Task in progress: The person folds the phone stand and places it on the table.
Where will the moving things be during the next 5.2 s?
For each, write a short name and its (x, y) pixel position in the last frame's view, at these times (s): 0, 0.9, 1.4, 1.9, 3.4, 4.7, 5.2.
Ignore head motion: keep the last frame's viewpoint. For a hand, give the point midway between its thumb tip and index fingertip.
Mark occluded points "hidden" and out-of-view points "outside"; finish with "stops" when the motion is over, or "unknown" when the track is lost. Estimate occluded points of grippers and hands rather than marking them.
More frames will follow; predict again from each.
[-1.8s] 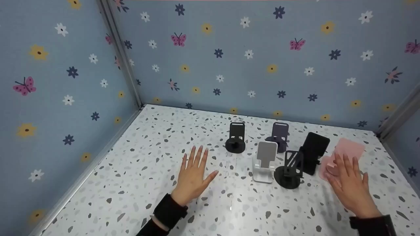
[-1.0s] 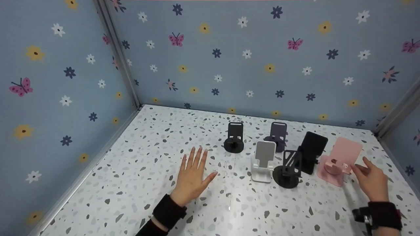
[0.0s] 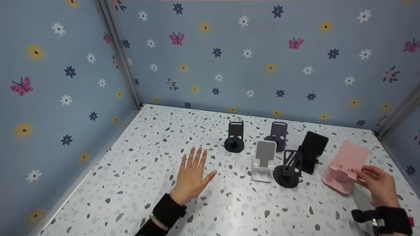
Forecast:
pink phone stand: (346, 166) (339, 154) (306, 153) (283, 152) (266, 157) (261, 158) (261, 157)
left hand: (206, 158) (216, 159) (236, 151) (252, 152) (246, 159) (239, 149) (242, 148)
right hand: (350, 165) (346, 155) (313, 151) (290, 152) (271, 158) (264, 166) (264, 162)

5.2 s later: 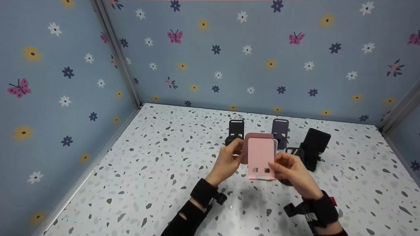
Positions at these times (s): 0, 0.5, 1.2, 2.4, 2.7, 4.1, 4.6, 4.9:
pink phone stand: (261, 156) (260, 152) (262, 156) (262, 156) (262, 156) (244, 156) (215, 156) (206, 159)
left hand: (242, 147) (243, 147) (245, 148) (248, 150) (248, 151) (229, 149) (202, 150) (193, 152)
right hand: (265, 161) (267, 149) (268, 150) (265, 153) (265, 155) (277, 157) (284, 161) (286, 161)

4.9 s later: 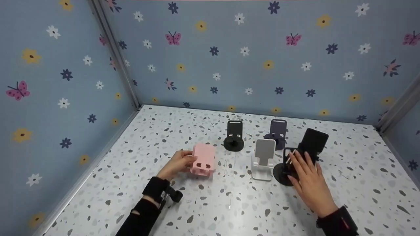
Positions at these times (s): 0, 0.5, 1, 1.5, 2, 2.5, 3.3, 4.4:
pink phone stand: (203, 159) (196, 160) stops
left hand: (192, 153) (185, 154) (181, 155) (180, 157) (181, 149) (194, 143) (220, 157) (225, 158)
right hand: (284, 161) (284, 161) (287, 160) (289, 159) (292, 159) (293, 158) (296, 159) (294, 167)

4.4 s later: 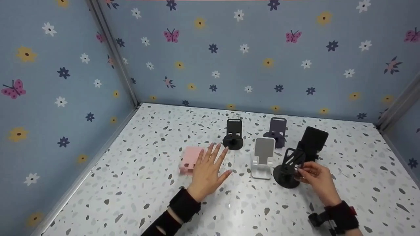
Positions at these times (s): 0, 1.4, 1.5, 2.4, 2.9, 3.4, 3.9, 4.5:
black phone stand with diagonal slots: (290, 168) (276, 163) (273, 163) (261, 163) (259, 161) stops
left hand: (224, 156) (237, 154) (239, 153) (244, 163) (241, 159) stops
right hand: (294, 166) (281, 162) (278, 161) (266, 163) (266, 167) (262, 171) (262, 175) (264, 164)

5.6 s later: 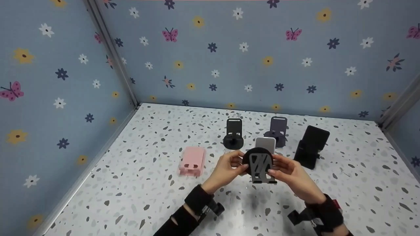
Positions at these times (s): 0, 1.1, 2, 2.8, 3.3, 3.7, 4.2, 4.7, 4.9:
black phone stand with diagonal slots: (259, 165) (259, 165) (256, 166) (230, 171) (223, 166) (219, 163) (218, 164) (218, 165) (222, 165)
left hand: (244, 161) (248, 164) (246, 162) (205, 138) (205, 141) stops
right hand: (264, 160) (263, 162) (260, 161) (233, 166) (225, 160) (221, 157) (219, 159) (221, 158) (220, 155)

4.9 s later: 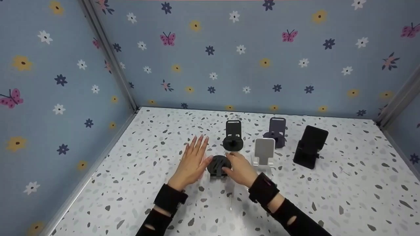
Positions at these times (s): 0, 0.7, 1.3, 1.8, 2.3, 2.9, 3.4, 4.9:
small black round-base phone stand: (233, 136) (233, 136) (233, 136) (233, 136) (235, 135) (235, 136) (237, 131) (262, 156)
right hand: (220, 157) (242, 151) (273, 155) (275, 155) (276, 153) unknown

